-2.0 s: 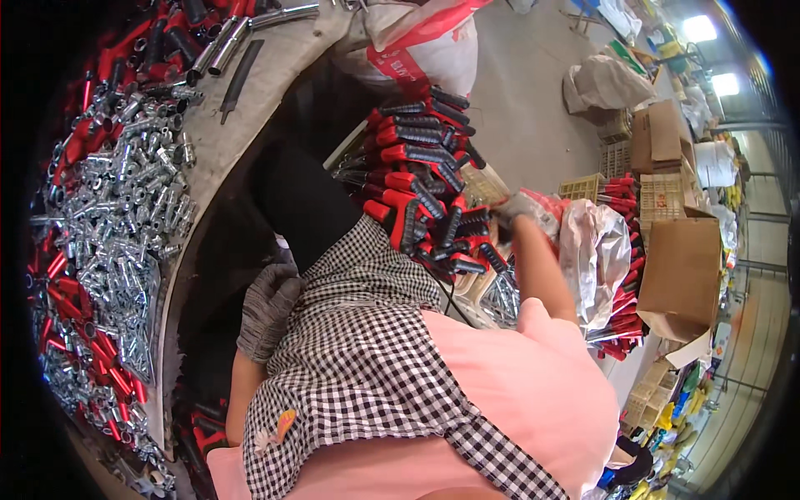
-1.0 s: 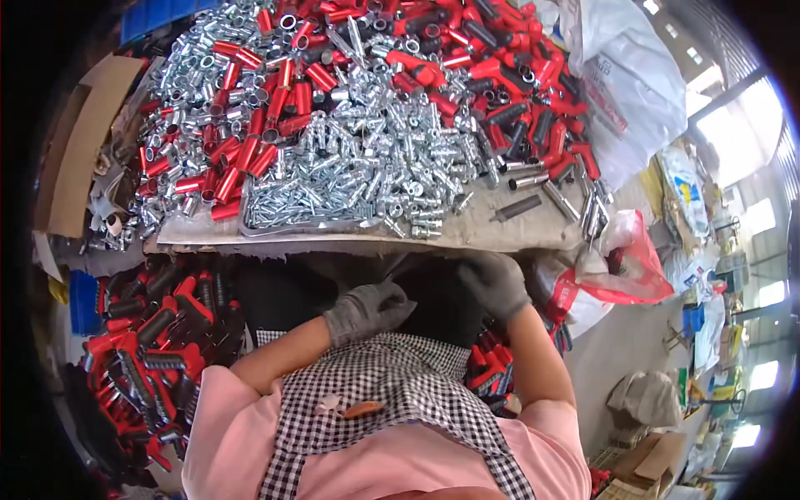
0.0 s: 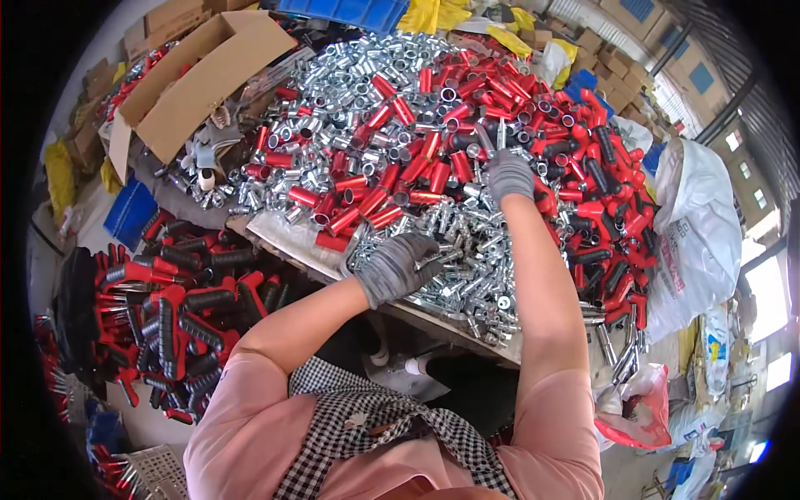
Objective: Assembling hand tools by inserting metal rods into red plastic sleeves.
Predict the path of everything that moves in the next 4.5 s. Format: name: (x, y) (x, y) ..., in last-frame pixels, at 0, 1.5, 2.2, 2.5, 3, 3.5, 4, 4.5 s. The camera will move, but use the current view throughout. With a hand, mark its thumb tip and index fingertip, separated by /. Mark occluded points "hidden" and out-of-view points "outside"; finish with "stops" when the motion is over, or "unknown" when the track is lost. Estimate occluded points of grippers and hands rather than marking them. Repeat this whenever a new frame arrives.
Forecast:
slotted inner metal rod: (490, 147) (424, 342) (419, 335) (431, 320) (441, 331) (434, 334) (451, 347) (436, 359)
short metal collar: hidden hidden hidden hidden hidden hidden (347, 134) (431, 346)
left hand: (438, 266)/(433, 250) (429, 325)/(438, 299) (428, 319)/(434, 294) (439, 338)/(450, 299) (385, 156)/(377, 145) (387, 165)/(382, 149) (369, 140)/(361, 137) (425, 359)/(431, 339)
right hand: (494, 163)/(501, 163) (441, 355)/(405, 353) (423, 361)/(404, 342) (427, 350)/(414, 334) (432, 356)/(434, 331) (423, 361)/(427, 344) (446, 365)/(441, 344) (431, 374)/(435, 328)

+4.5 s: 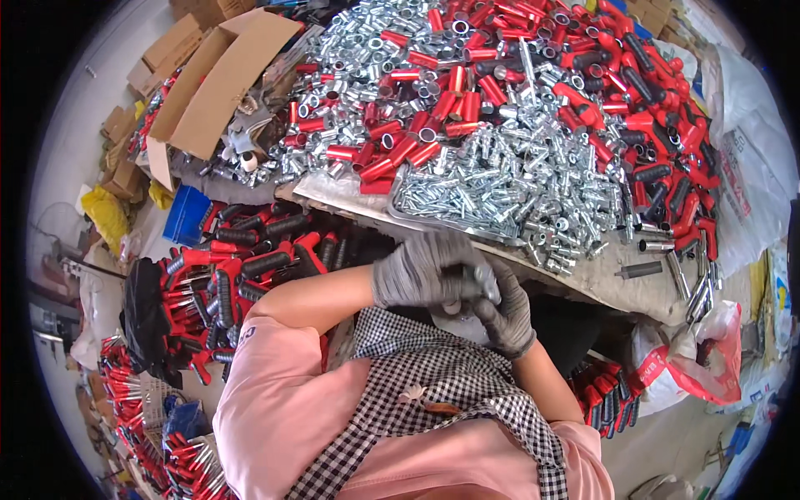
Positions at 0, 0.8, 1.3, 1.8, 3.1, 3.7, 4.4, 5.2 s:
slotted inner metal rod: (488, 287) (487, 300) (550, 271) (512, 301) (582, 312) (597, 322) (539, 306) hidden
short metal collar: (479, 272) (486, 295) (553, 227) (481, 281) (573, 293) (593, 303) hidden hidden
outer steel tube: (656, 246) (656, 246) (656, 246) (656, 246) (656, 246) (654, 233) (502, 248) (467, 309)
left hand: (473, 287)/(478, 265) (483, 316)/(499, 297) (445, 134)/(448, 113) (457, 291)/(480, 266) (634, 250)/(634, 230) (660, 241)/(655, 232) (498, 254)/(488, 203) (449, 294)/(458, 283)
right hand: (482, 305)/(487, 256) (470, 331)/(482, 263) (565, 287)/(539, 270) (532, 322)/(529, 297) (578, 330)/(587, 313) (596, 343)/(597, 330) (538, 327)/(549, 310) (470, 329)/(472, 313)

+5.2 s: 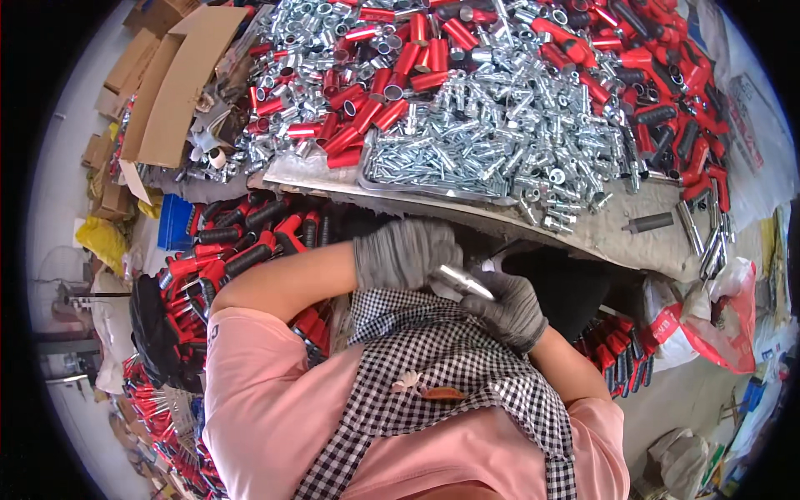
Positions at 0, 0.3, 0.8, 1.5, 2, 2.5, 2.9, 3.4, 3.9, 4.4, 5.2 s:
outer steel tube: (460, 280) (485, 259) (475, 259) (477, 302) (467, 305) (470, 295) (458, 298) (480, 297) (472, 292) (428, 283) (447, 255)
red cylindrical sleeve: (304, 130) (304, 130) (304, 130) (304, 130) (304, 130) (304, 130) (304, 130) (304, 130) (304, 130) (304, 130) (290, 101)
left hand: (438, 266)/(446, 254) (417, 172)/(423, 147) (440, 200)/(445, 195) (468, 284)/(464, 284) (453, 316)/(455, 286) (457, 316)/(452, 291) (448, 316)/(439, 287) (443, 308)/(452, 288) (437, 299)/(448, 287) (412, 290)/(424, 259) (306, 113)/(298, 87)
right hand: (463, 305)/(466, 284) (492, 287)/(493, 271) (482, 290)/(481, 274) (468, 321)/(477, 284) (469, 319)/(480, 292) (478, 307)/(488, 288) (467, 310)/(478, 290) (487, 325)/(494, 283) (489, 314)/(490, 279) (460, 305)/(445, 270) (477, 303)/(460, 267)

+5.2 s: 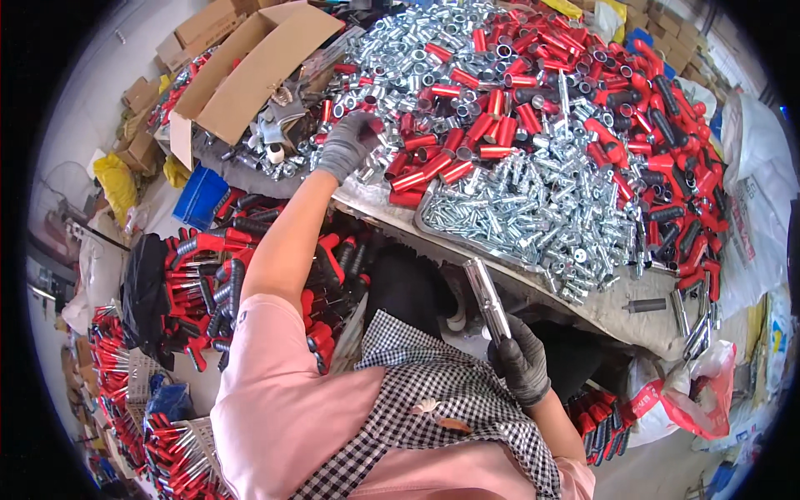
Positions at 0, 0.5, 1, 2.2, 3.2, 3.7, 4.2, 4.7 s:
outer steel tube: (488, 301) (493, 306) (490, 316) (478, 351) hidden hidden hidden hidden
red cylindrical sleeve: (370, 126) (460, 217) (448, 267) (506, 311) (499, 301) (513, 304) (517, 306) (498, 314)
small dark metal insert: hidden hidden hidden hidden (658, 224) (547, 301) hidden hidden
left hand: (380, 143)/(380, 117) (448, 218)/(462, 186) (450, 283)/(474, 251) (496, 327)/(514, 323) (500, 332)/(498, 313) (513, 332)/(516, 307) (521, 326)/(520, 303) (506, 332)/(496, 311)
right hand: (511, 343)/(493, 315) (521, 346)/(491, 323) (517, 351)/(492, 329) (591, 293)/(596, 281) (667, 221)/(667, 214) (555, 310)/(554, 295) (679, 222)/(705, 224) (688, 273)/(691, 254)

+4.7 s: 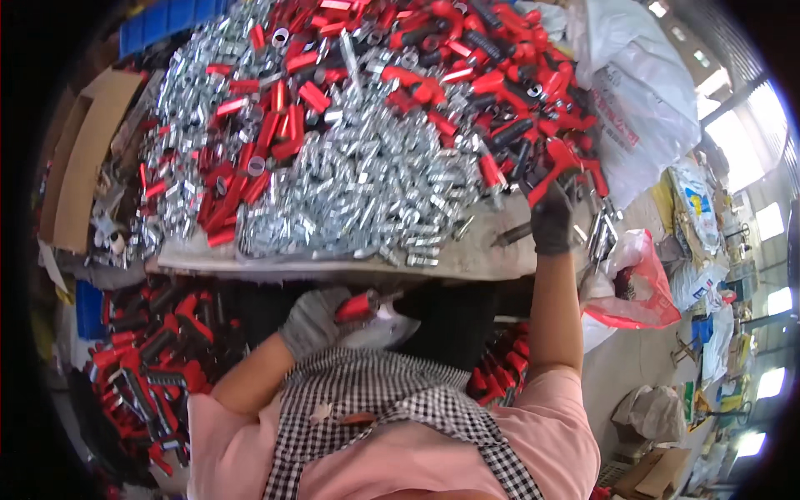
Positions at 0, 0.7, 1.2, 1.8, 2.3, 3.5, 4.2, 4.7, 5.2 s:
red cylindrical sleeve: (356, 306) (360, 354) (362, 346) (365, 361) (369, 346) (373, 365) (372, 312) (378, 336) (375, 340)
red and black pistol-grip handle: (554, 169) (423, 351) (405, 354) (409, 363) (413, 349) (428, 352) (421, 327) (432, 330) (418, 345)
left hand: (369, 322)/(352, 305) (349, 378)/(351, 357) (341, 354)/(340, 341) (346, 369)/(345, 359) (351, 358)/(352, 345) (357, 383)/(362, 366) (338, 323)/(340, 296) (352, 356)/(351, 337) (351, 358)/(346, 341)
right hand: (557, 181)/(554, 159) (421, 359)/(402, 345) (400, 369)/(382, 342) (403, 378)/(383, 352) (408, 370)/(393, 338) (423, 370)/(398, 360) (407, 330)/(405, 298) (423, 346)/(411, 324) (410, 356)/(402, 336)

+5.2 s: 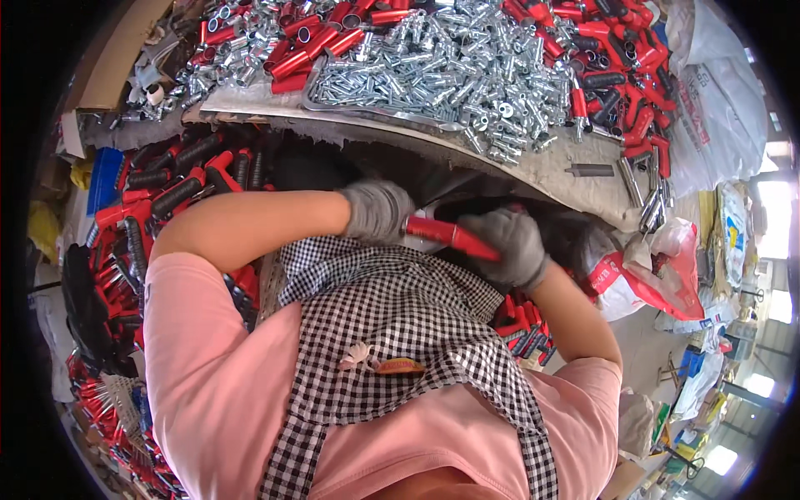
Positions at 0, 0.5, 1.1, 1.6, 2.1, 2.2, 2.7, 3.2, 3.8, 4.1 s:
outer steel tube: hidden hidden (391, 107) (398, 197) (416, 202) (420, 203) (435, 207) (427, 204) (428, 204) (418, 224)
red cylindrical sleeve: (430, 229) (420, 218) (371, 182) hidden hidden hidden hidden hidden hidden hidden
red and black pistol-grip handle: (476, 245) (458, 245) (381, 239) (334, 250) (335, 252) (339, 248) (345, 246) (343, 248) (344, 250) hidden
metal nozzle tip: hidden hidden hidden (558, 147) (433, 209) (437, 207) (455, 202) (446, 199) (452, 199) (441, 219)
short metal rod: hidden hidden hidden hidden hidden hidden hidden hidden (571, 154) (471, 202)
left hand: (397, 244)/(395, 226) (402, 221)/(401, 202) (384, 74)/(414, 97) (415, 207)/(418, 210) (435, 237)/(456, 209) (437, 243)/(471, 215) (453, 229)/(465, 211) (436, 224)/(446, 214) (440, 225)/(449, 204) (432, 245)/(438, 223)
right hand: (466, 254)/(460, 232) (457, 251)/(452, 216) (404, 255)/(401, 195) (544, 151)/(557, 146) (442, 222)/(425, 197) (441, 227)/(414, 195) (459, 231)/(460, 173) (542, 146)/(549, 132) (564, 160)/(572, 140) (463, 217)/(458, 189)

